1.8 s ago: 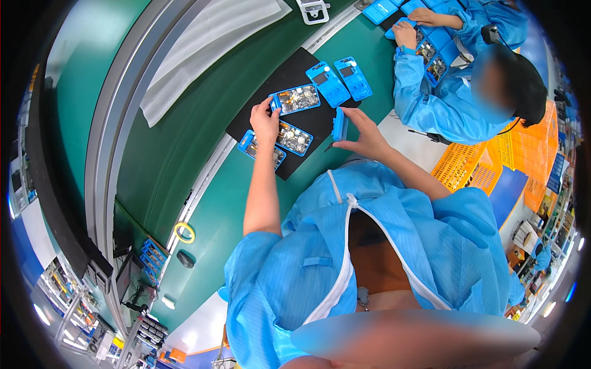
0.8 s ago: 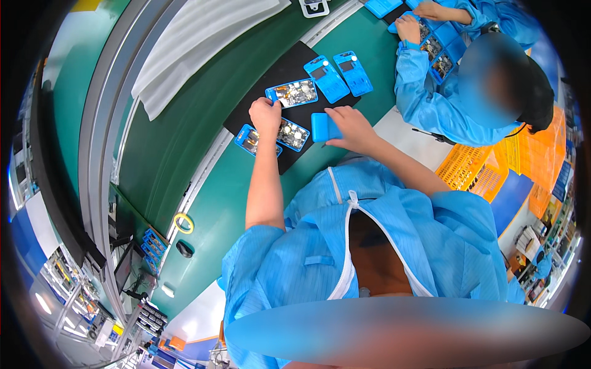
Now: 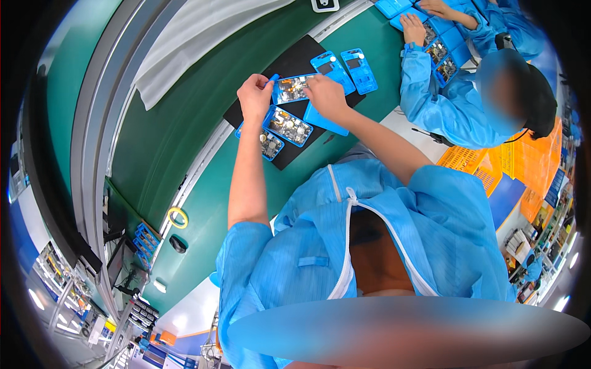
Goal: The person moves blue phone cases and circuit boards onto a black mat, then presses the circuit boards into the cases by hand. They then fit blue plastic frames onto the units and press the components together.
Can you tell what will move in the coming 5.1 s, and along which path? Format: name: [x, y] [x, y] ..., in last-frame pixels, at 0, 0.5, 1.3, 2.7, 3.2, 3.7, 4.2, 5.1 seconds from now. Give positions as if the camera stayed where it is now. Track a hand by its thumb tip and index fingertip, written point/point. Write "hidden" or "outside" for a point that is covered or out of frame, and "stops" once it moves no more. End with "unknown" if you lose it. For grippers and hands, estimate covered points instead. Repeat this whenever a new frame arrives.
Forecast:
blue phone body with circuit board: [294, 89] [290, 90] [299, 89] [305, 86] [305, 86] [306, 86] [303, 86] [299, 87]
left hand: [271, 82]/[266, 82] [271, 78]/[267, 78] [274, 77]/[270, 77] [274, 75]/[270, 76] [274, 76]/[270, 75] [274, 75]/[270, 75] [273, 76]/[269, 76] [282, 95]/[275, 91]
right hand: [304, 95]/[313, 89] [298, 86]/[302, 84] [293, 107]/[293, 105] [280, 97]/[283, 98] [279, 98]/[282, 92] [282, 97]/[282, 93] [286, 97]/[279, 95] [325, 103]/[323, 101]

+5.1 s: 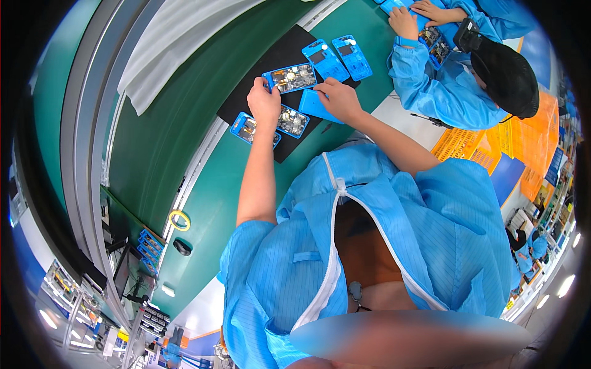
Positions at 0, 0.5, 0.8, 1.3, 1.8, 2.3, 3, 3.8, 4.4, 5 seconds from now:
blue phone back cover: [319, 106] [319, 106] [319, 106] [319, 106] [319, 106] [319, 106] [319, 106] [325, 105] [282, 81] [282, 82]
left hand: [274, 88]/[267, 84] [275, 86]/[265, 80] [278, 93]/[268, 79] [274, 89]/[268, 80] [273, 85]/[266, 76] [274, 86]/[271, 75] [275, 85]/[270, 74] [269, 86]/[263, 84] [256, 90]/[254, 90] [270, 83]/[259, 79]
right hand: [319, 93]/[317, 91] [317, 92]/[313, 90] [314, 94]/[311, 90] [314, 92]/[311, 90] [332, 100]/[329, 96] [332, 107]/[330, 101] [332, 107]/[329, 101] [331, 120]/[329, 92] [302, 88]/[280, 74] [301, 89]/[281, 83]

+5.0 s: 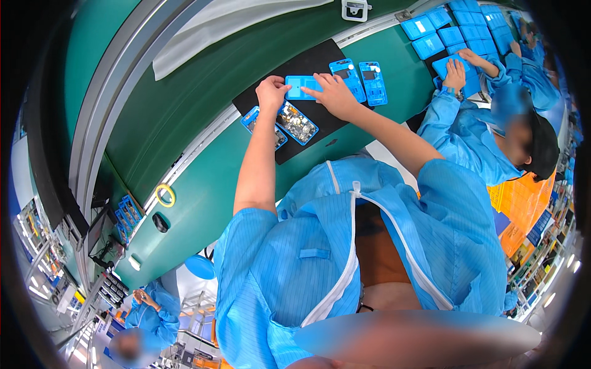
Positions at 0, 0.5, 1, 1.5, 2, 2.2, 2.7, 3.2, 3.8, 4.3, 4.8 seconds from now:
blue phone body with circuit board: hidden hidden [304, 93] [305, 93] [296, 91] [302, 92] hidden hidden hidden hidden [309, 119]
blue phone back cover: [306, 88] [304, 89] [305, 90] [305, 89] [296, 87] [303, 87] [305, 85] [316, 94] [309, 93] [304, 95] [309, 118]
left hand: [290, 86]/[281, 80] [288, 91]/[280, 78] [286, 96]/[287, 84] [289, 93]/[287, 83] [290, 92]/[286, 81] [288, 93]/[285, 82] [285, 88]/[283, 75] [293, 102]/[283, 79] [284, 104]/[272, 81] [270, 102]/[276, 88] [288, 138]/[282, 116]
right hand: [318, 100]/[301, 89] [315, 102]/[307, 73] [323, 93]/[322, 83] [323, 91]/[323, 81] [303, 87]/[305, 77] [314, 88]/[312, 78] [321, 82]/[319, 74] [332, 84]/[329, 87] [325, 98]/[324, 85] [332, 103]/[326, 90] [342, 122]/[337, 106]

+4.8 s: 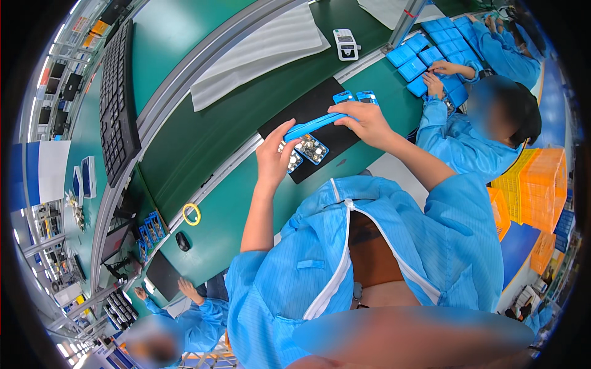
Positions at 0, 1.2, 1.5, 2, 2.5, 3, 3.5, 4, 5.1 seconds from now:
blue phone body with circuit board: [315, 127] [318, 138] [319, 141] [313, 125] hidden hidden hidden hidden [310, 142]
blue phone back cover: [314, 124] [317, 135] [319, 138] [313, 122] [319, 118] [319, 120] [318, 115] stops
blue phone back cover: [344, 100] [344, 100] [344, 100] [344, 100] [344, 100] [348, 102] [345, 110] [341, 138] [328, 134]
left hand: [299, 140]/[294, 122] [292, 150]/[290, 135] [296, 152]/[293, 138] [295, 131]/[293, 119] [299, 122]/[302, 113] [297, 121]/[304, 109] [313, 131]/[308, 121] [316, 159]/[322, 158] [315, 157]/[311, 145]
right hand: [338, 122]/[333, 111] [342, 138]/[332, 121] [342, 138]/[332, 123] [336, 126]/[331, 117] [330, 137]/[324, 128] [346, 124]/[355, 104] [352, 134]/[359, 108] [356, 163]/[364, 113] [331, 149]/[338, 121]

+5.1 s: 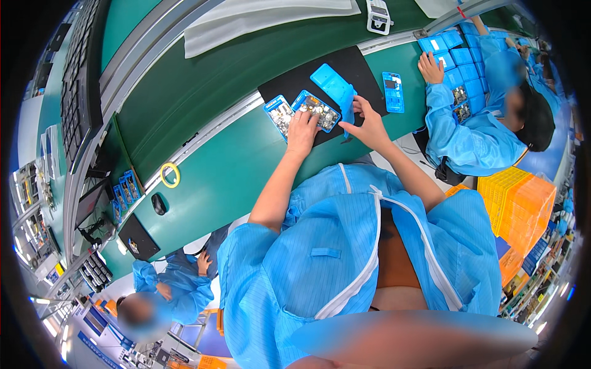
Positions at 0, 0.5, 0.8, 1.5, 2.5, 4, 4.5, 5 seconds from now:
blue phone back cover: [347, 111] [343, 113] [343, 110] hidden [349, 111] [324, 113] [324, 112] [328, 115]
left hand: [319, 129]/[317, 115] [300, 110]/[296, 105] [304, 110]/[297, 108] [301, 106]/[302, 100] [300, 106]/[300, 99] [302, 106]/[298, 100] stops

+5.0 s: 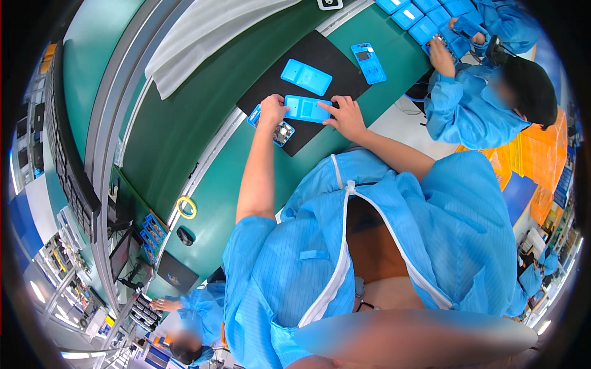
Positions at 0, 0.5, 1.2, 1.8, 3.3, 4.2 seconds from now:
left hand: [288, 108]/[283, 100] [289, 116]/[292, 99] [292, 111]/[291, 101] [294, 112]/[292, 101] [295, 112]/[296, 113] [302, 119]/[296, 108]
right hand: [328, 123]/[324, 102] [325, 115]/[328, 103] [322, 107]/[321, 97] [314, 108]/[310, 96] [329, 109]/[321, 101] [317, 111]/[312, 103]

